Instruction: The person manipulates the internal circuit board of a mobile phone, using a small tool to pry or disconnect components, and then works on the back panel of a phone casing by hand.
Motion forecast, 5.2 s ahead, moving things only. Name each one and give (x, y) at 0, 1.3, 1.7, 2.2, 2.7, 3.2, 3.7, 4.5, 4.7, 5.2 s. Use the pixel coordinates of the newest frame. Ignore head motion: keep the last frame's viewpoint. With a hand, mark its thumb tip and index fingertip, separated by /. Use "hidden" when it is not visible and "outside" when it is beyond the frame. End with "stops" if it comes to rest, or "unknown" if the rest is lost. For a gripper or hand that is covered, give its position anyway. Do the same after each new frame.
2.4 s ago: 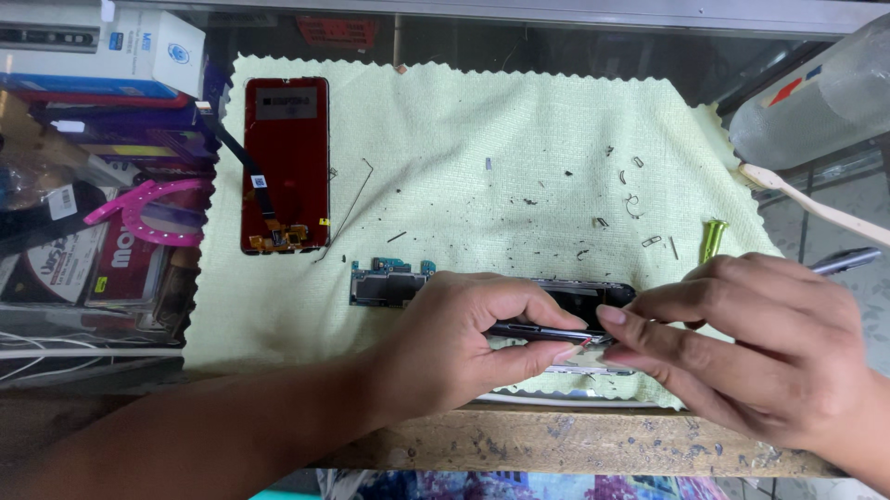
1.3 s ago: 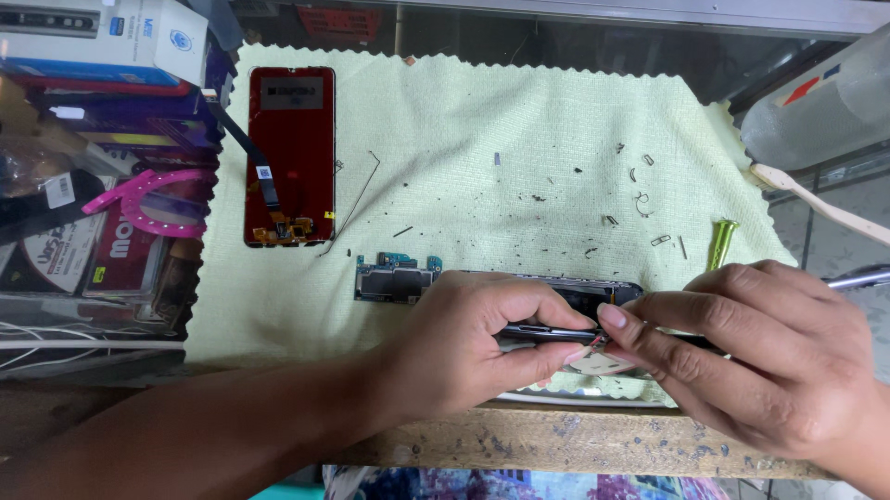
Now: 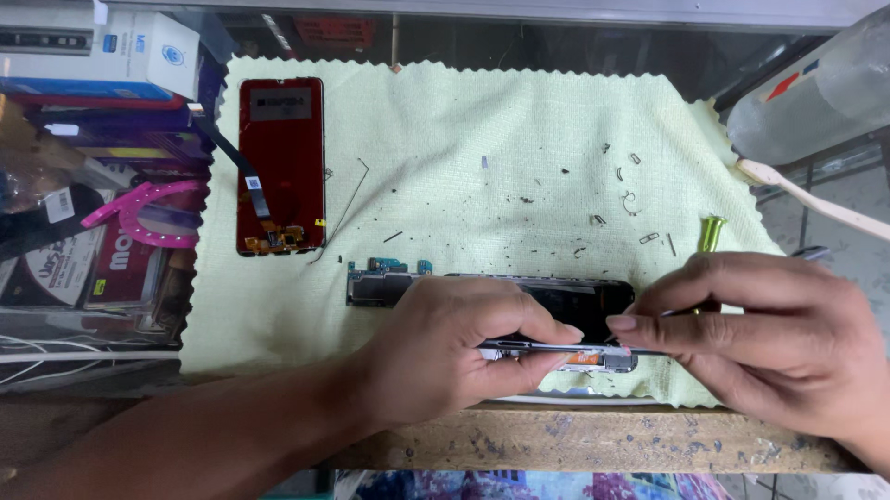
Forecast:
black phone back cover with cartoon sticker: (595, 349) (592, 353) (590, 353) (589, 352) (596, 346) (563, 294) (535, 336) (554, 343) stops
craft knife with metal handle: (712, 301) (726, 302) (724, 300) (724, 298) (701, 283) (694, 295) (700, 299) (679, 324) (681, 319) (680, 327)
left hand: (558, 372)/(571, 340) (563, 375)/(591, 350) (566, 373)/(591, 347) (565, 372)/(589, 350) (559, 351)/(555, 323) (569, 236)/(558, 222) (598, 236)/(563, 227) (594, 245)/(569, 232) stops
right hand: (663, 338)/(626, 327) (632, 373)/(607, 337) (634, 369)/(607, 339) (630, 379)/(607, 342) (632, 441)/(600, 335) (643, 317)/(629, 299) (652, 299)/(635, 286) (623, 326)/(605, 319) (615, 312)/(604, 304) (621, 323)/(607, 313)

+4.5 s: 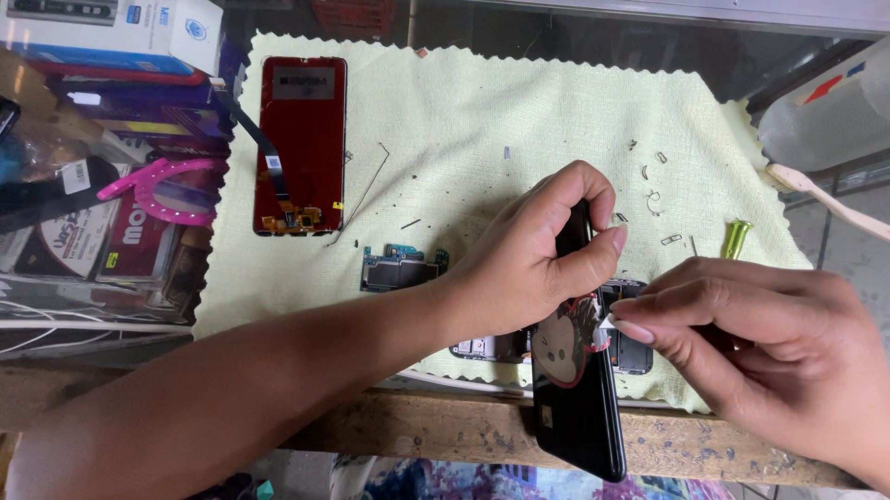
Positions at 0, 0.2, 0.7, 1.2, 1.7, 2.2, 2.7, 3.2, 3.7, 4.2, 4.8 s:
craft knife with metal handle: (712, 328) (713, 323) (710, 332) (709, 332) (712, 339) (710, 349) (711, 355) (696, 329) (691, 332) (693, 325) (720, 299)
left hand: (623, 244)/(598, 230) (626, 244)/(599, 229) (624, 244)/(599, 232) (624, 244)/(596, 233) (621, 245)/(596, 233) (623, 244)/(598, 235) (621, 246)/(596, 235) (613, 238)/(585, 233) (608, 243)/(586, 230) (608, 243)/(582, 237) (642, 249)/(615, 224)
right hand: (651, 327)/(633, 319) (643, 313)/(632, 305) (648, 325)/(633, 314) (650, 325)/(636, 311) (649, 330)/(630, 316) (659, 350)/(640, 343) (650, 358)/(628, 346) (636, 347)/(614, 333) (639, 346)/(618, 339) (632, 337)/(616, 329) (661, 305)/(656, 292)

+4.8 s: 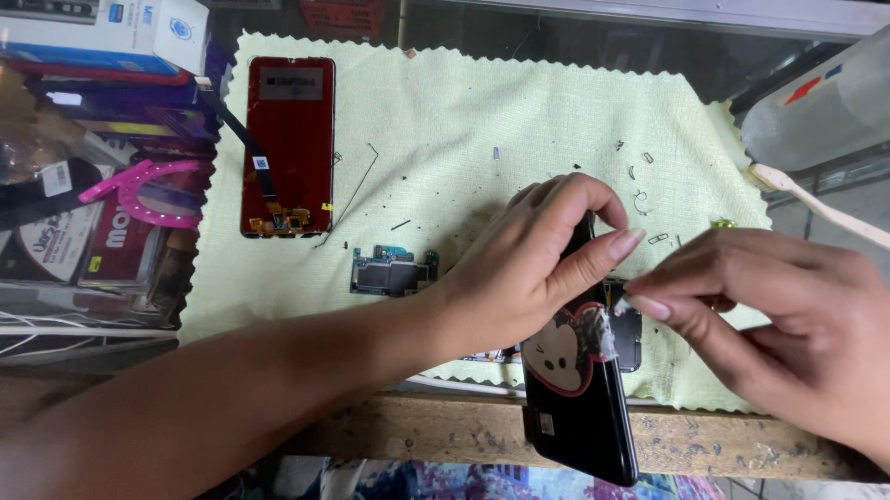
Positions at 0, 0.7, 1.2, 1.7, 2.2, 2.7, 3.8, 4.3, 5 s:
black phone back cover with cartoon sticker: (574, 347) (533, 304) stops
craft knife with metal handle: (716, 299) (707, 270) (755, 226) (684, 267) (670, 269) stops
left hand: (638, 249)/(610, 224) (572, 214)/(592, 145) (562, 395)/(540, 226) (554, 408)/(530, 222) (556, 397)/(527, 217) (554, 400)/(525, 219) (555, 392)/(525, 218) stops
right hand: (658, 305)/(652, 292) (646, 276)/(631, 259) (633, 231)/(658, 223) (620, 281)/(588, 246) (618, 276)/(593, 261) (624, 281)/(594, 270) (616, 284)/(597, 272) (614, 286)/(592, 273) (614, 285)/(599, 274)

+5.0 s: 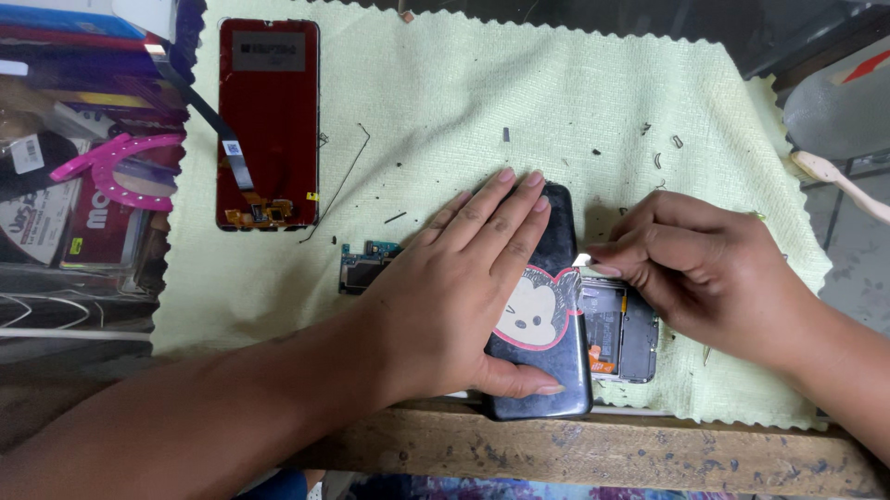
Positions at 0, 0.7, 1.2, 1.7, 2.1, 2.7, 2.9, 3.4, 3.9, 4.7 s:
right hand: (620, 276)/(604, 265) (618, 284)/(594, 268) (612, 281)/(604, 274) (617, 275)/(607, 263) (614, 281)/(602, 272) (620, 282)/(608, 279) (617, 287)/(592, 274) (632, 273)/(610, 259) (619, 279)/(594, 261) (604, 283)/(590, 280)

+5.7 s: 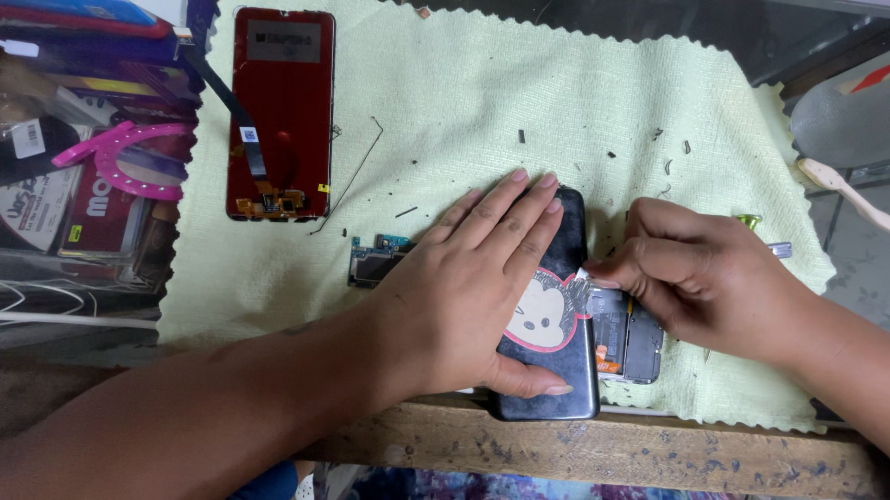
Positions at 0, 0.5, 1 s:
black phone back cover with cartoon sticker: (547, 304) (548, 307) (529, 333)
craft knife with metal handle: (684, 261) (690, 265) (772, 220)
left hand: (559, 392)/(540, 204) (559, 394)/(542, 205) (535, 343)/(548, 149)
right hand: (621, 282)/(603, 278) (623, 298)/(599, 296) (677, 220)/(676, 193)

